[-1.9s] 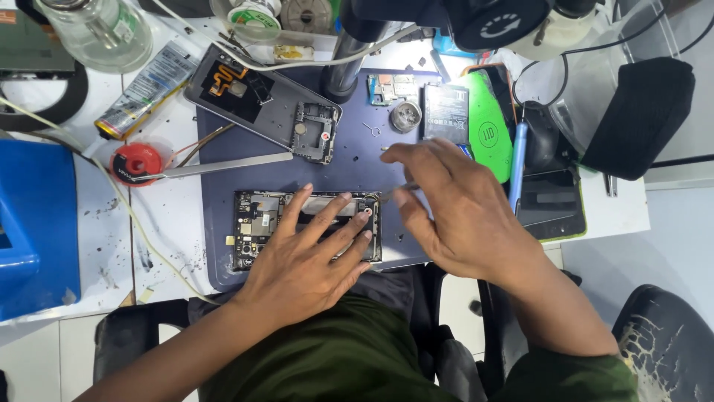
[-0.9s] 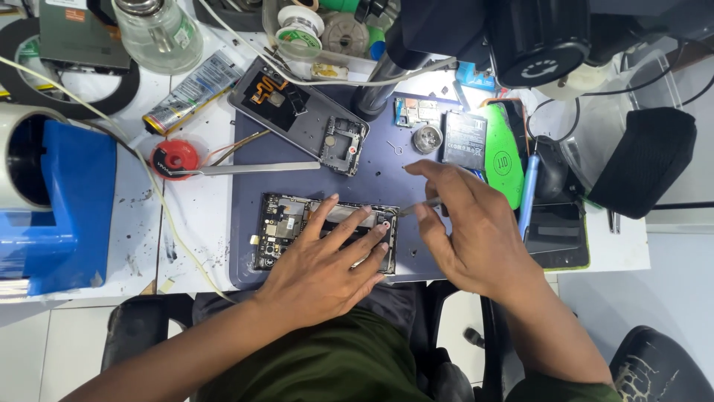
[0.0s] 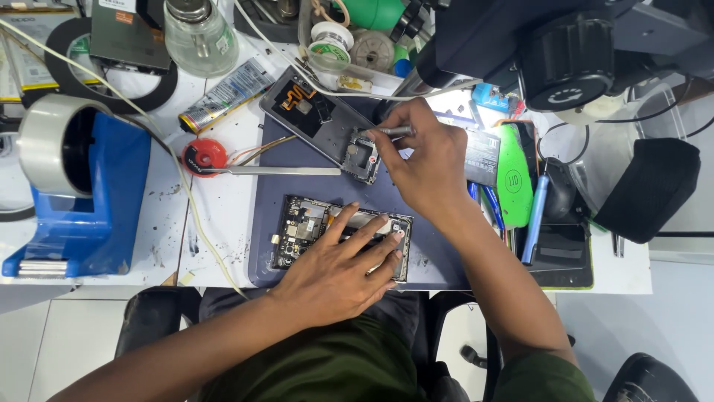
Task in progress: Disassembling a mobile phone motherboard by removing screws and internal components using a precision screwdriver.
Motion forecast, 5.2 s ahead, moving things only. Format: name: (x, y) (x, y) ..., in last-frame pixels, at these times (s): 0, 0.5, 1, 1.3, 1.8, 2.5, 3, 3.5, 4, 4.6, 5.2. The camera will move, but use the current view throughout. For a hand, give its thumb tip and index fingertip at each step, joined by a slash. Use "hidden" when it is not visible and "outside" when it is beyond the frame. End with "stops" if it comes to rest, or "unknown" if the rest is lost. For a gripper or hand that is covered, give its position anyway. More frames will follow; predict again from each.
silver precision screwdriver: (393, 132) (473, 218) (466, 245) (467, 246) (466, 245) (467, 246) (467, 247) (450, 247) (428, 246) (416, 153) (390, 134)
right hand: (371, 131)/(392, 128) (458, 224)/(483, 217) (456, 251)/(480, 244) (453, 251)/(479, 244) (453, 251)/(480, 245) (454, 250)/(480, 245) (455, 252)/(481, 246) (412, 265)/(433, 245) (427, 256)/(421, 230) (386, 153)/(408, 146) (366, 132)/(385, 129)

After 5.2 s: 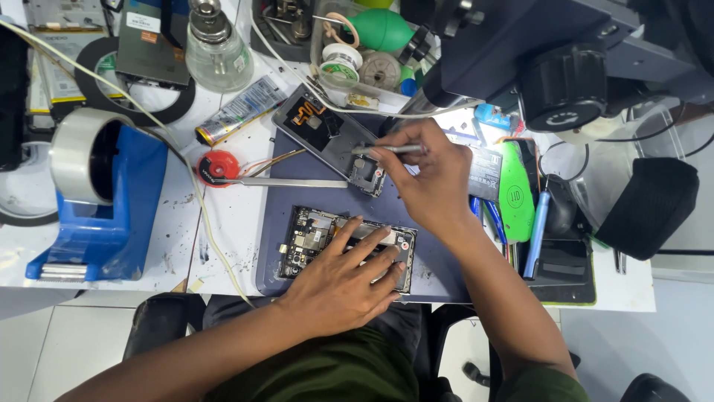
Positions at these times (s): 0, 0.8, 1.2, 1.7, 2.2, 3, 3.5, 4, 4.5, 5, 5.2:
silver precision screwdriver: (395, 150) (450, 266) (449, 267) (408, 299) (422, 296) (476, 196) (460, 179) stops
left hand: (398, 296)/(400, 265) (406, 294)/(404, 266) (407, 293)/(404, 266) (407, 294)/(404, 267) (401, 294)/(400, 263) (406, 296)/(408, 263) (458, 274)/(443, 253) (472, 282)/(450, 292) (430, 240)/(431, 232) (277, 101)/(261, 67) (315, 141)/(300, 113)
right hand: (373, 148)/(391, 145) (446, 273)/(471, 261) (443, 274)/(472, 261) (428, 315)/(431, 301) (442, 298)/(425, 266) (486, 203)/(491, 202) (632, 204)/(522, 152) (614, 221)/(502, 177) (533, 248)/(539, 239) (554, 202)/(553, 196) (530, 195)/(531, 188)

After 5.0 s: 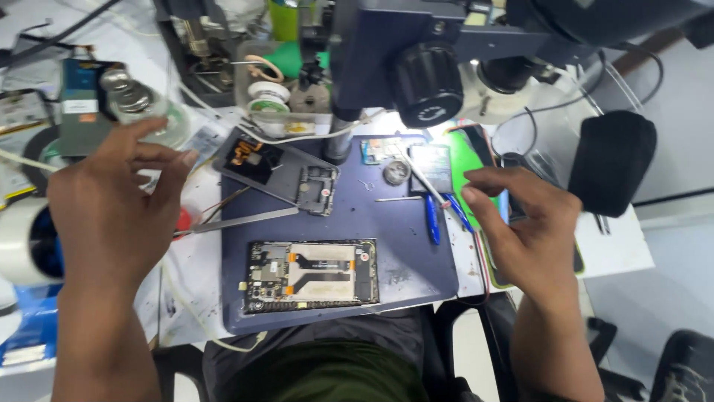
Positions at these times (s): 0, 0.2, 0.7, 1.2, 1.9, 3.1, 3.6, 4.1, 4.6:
black phone battery: (431, 169) (431, 169) (430, 160) (397, 225) (330, 250) (311, 271) (308, 267) (333, 265) (335, 265)
opened phone chassis with motherboard: (311, 275) (311, 275) (311, 275) (311, 275) (311, 275) (301, 272) (304, 269) (324, 267) (322, 268)
left hand: (189, 152)/(167, 125) (236, 179)/(221, 156) (259, 195)/(247, 175) (307, 277)/(295, 243) (326, 255)/(323, 245) (289, 302)/(270, 266) (283, 299)/(286, 272) (305, 296)/(299, 265) (302, 291)/(309, 261)
right hand: (468, 187)/(467, 182) (452, 184)/(452, 177) (420, 165)/(450, 164) (400, 222)/(399, 206) (337, 243)/(337, 237) (302, 276)/(303, 238) (294, 298)/(303, 245) (327, 299)/(322, 248) (329, 300)/(339, 254)

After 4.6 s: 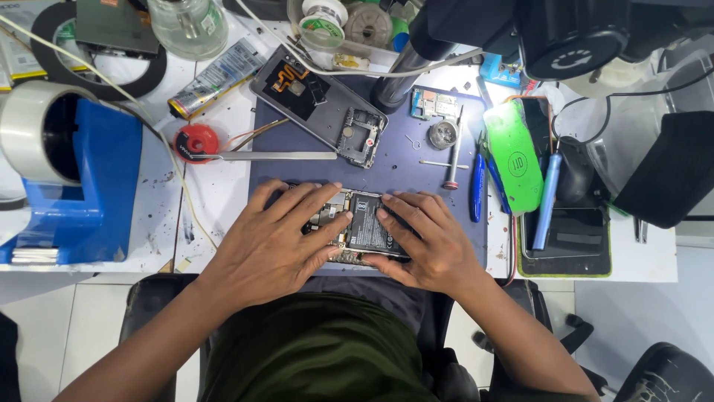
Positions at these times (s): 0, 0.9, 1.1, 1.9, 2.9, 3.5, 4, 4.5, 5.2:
black phone battery: (377, 226) (373, 222) (375, 227) (370, 229) hidden (385, 238) stops
black motherboard cover plate: (360, 136) (360, 136) (360, 136) (360, 136) (360, 136) (371, 143) (375, 177) (331, 209) (335, 218)
left hand: (334, 246)/(347, 216) (333, 252)/(334, 204) (326, 252)/(333, 207) (333, 252)/(332, 208) (338, 260)/(335, 211) (350, 261)/(352, 216) (358, 207)/(354, 195) (333, 198)/(326, 182) (333, 230)/(334, 191)
right hand: (361, 260)/(381, 215) (344, 269)/(339, 231) (337, 275)/(349, 244) (348, 271)/(341, 234) (386, 197)/(394, 181) (367, 182)/(377, 128) (354, 203)/(390, 131) (361, 239)/(382, 203) (350, 248)/(348, 216)

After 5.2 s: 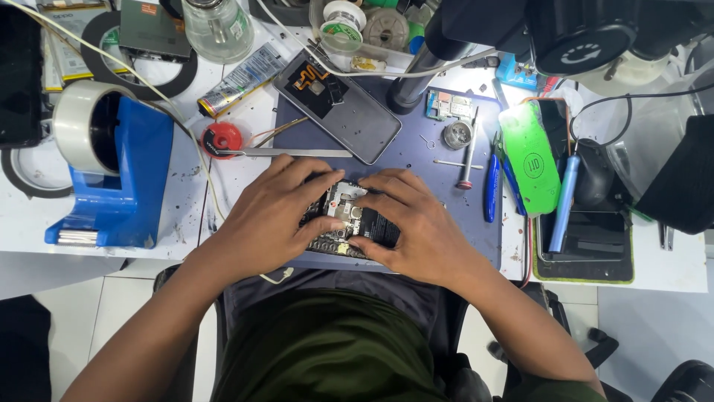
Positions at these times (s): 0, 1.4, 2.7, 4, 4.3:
silver precision screwdriver: (470, 152) (470, 152) (489, 123) (427, 164) (413, 171)
blue-handled cutting pliers: (501, 176) (501, 176) (461, 168) (484, 195) (484, 195)
left hand: (339, 218)/(340, 181) (338, 241)/(342, 193) (347, 243)/(350, 194) stops
right hand: (355, 236)/(353, 204) (350, 244)/(356, 195) (468, 125)/(504, 102) (403, 168)/(438, 156) (392, 175)/(427, 161)

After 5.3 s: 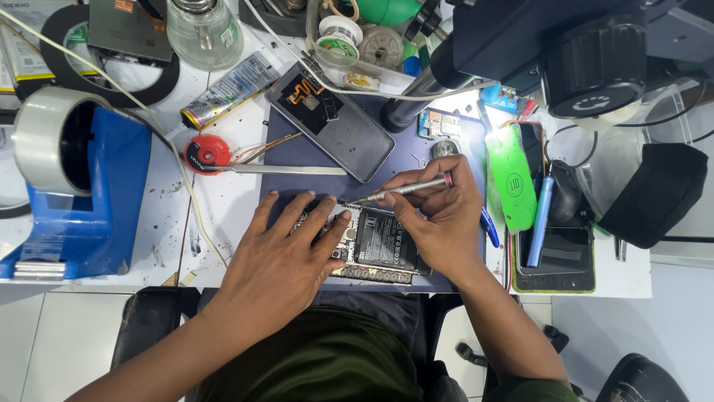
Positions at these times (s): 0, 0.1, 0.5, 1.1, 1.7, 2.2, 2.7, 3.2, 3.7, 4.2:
silver precision screwdriver: (404, 189) (403, 189) (402, 190) (363, 205) (348, 203) (347, 203) (402, 161) (393, 144) (407, 214) (406, 218)
left hand: (342, 261)/(344, 216) (342, 261)/(342, 216) (342, 261)/(342, 216) (343, 263)/(344, 214) (342, 263)/(342, 216) (341, 263)/(342, 215) (339, 263)/(342, 216) (325, 261)/(342, 222) (323, 258)/(340, 222) (345, 238)/(348, 235)
right hand: (386, 197)/(424, 185) (386, 197)/(423, 184) (386, 197)/(423, 186) (353, 212)/(370, 198) (344, 192)/(338, 156) (343, 191)/(337, 155) (377, 167)/(397, 157) (374, 145)/(398, 136) (392, 218)/(418, 207) (396, 216)/(423, 211)

